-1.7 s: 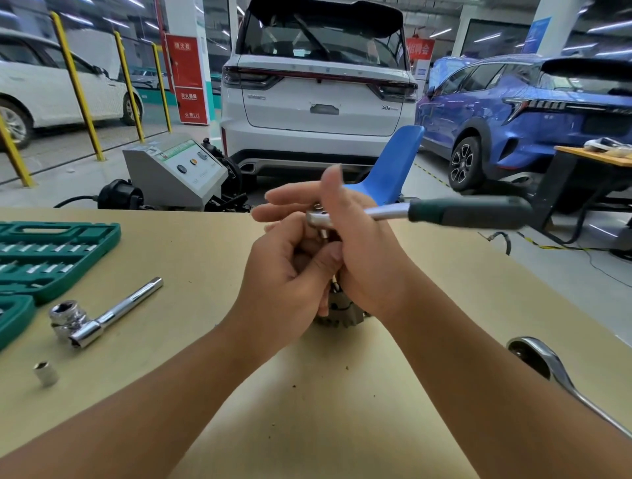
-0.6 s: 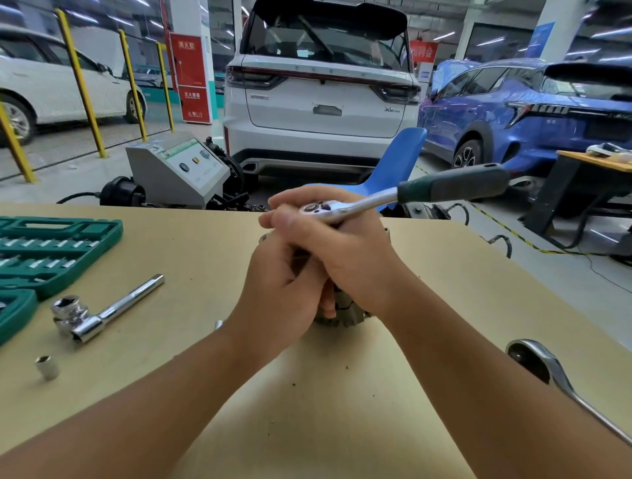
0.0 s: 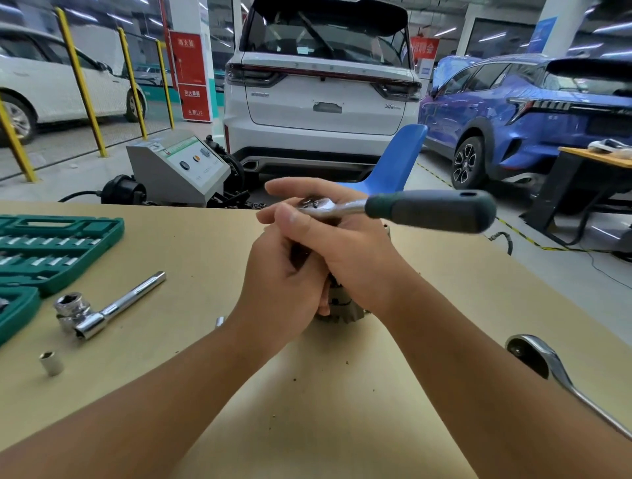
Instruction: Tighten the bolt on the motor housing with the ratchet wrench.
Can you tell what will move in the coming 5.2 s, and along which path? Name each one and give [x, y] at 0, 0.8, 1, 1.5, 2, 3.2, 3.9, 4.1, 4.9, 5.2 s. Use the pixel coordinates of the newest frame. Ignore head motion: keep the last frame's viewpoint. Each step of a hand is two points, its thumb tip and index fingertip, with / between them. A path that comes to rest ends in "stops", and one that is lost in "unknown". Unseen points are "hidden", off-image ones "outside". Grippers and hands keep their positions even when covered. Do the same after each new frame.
ratchet wrench with green and black handle: [370, 206] [388, 181] [384, 179] [388, 188] [376, 213] [386, 180] [371, 199] [389, 189] [395, 201] [398, 191]
left hand: [321, 241]/[336, 228] [343, 245]/[346, 224] [324, 249]/[341, 235] [323, 236]/[339, 227] [327, 230]/[335, 228] [341, 241]/[347, 220] [326, 241]/[347, 231] [335, 239]/[342, 226] [321, 249]/[345, 237] [337, 238]/[340, 225]
right hand: [285, 209]/[276, 189] [329, 163]/[285, 198] [287, 213]/[280, 200] [287, 219]/[277, 207] [290, 205]/[275, 199] [350, 155]/[294, 202] [272, 228]/[274, 209] [334, 163]/[278, 201] [274, 231]/[273, 205] [337, 157]/[278, 202]

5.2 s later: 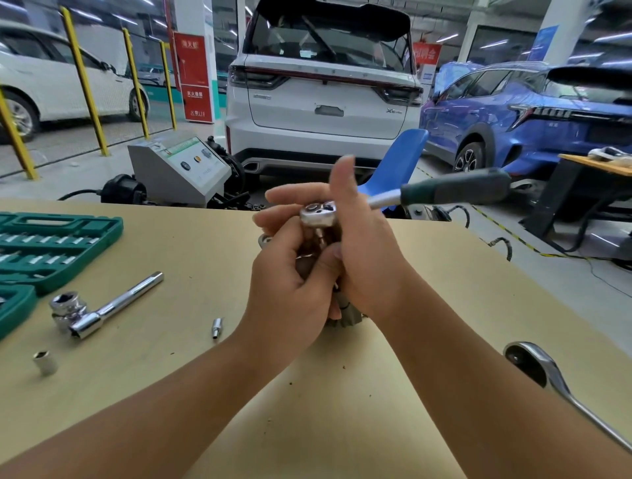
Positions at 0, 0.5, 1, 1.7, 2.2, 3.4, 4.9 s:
ratchet wrench with green and black handle: [397, 196] [375, 177] [363, 193] [383, 184] [392, 182] [366, 180] [370, 186]
left hand: [335, 241]/[339, 229] [333, 237]/[337, 224] [330, 237]/[336, 229] [329, 238]/[341, 223] [333, 243]/[340, 230] [342, 266]/[337, 247] [346, 271]/[341, 255]
right hand: [336, 161]/[277, 205] [337, 164]/[293, 180] [304, 195]/[276, 189] [347, 160]/[295, 173] [332, 188]/[310, 182] [325, 190]/[293, 183] [309, 242]/[302, 215]

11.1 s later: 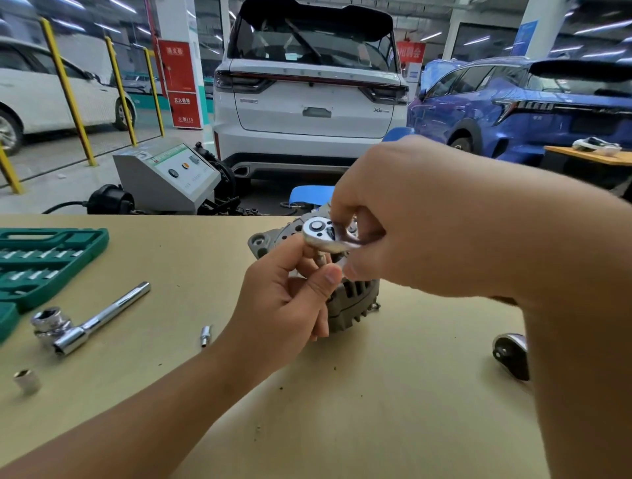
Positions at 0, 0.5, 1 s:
ratchet wrench with green and black handle: [344, 243] [346, 236] [361, 226]
left hand: [333, 264]/[337, 274] [332, 264]/[328, 265] [347, 293]/[333, 281]

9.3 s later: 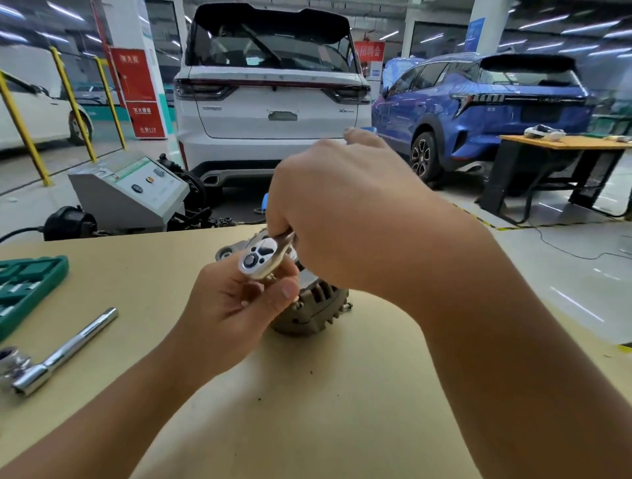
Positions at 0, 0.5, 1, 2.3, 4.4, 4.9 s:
ratchet wrench with green and black handle: [280, 245] [298, 242] [305, 239] [267, 207] [280, 225] [282, 223]
left hand: [296, 280]/[300, 284] [305, 271]/[303, 279] [314, 282]/[303, 289] [290, 251]/[283, 250] [287, 286]/[294, 286] [270, 266]/[278, 269]

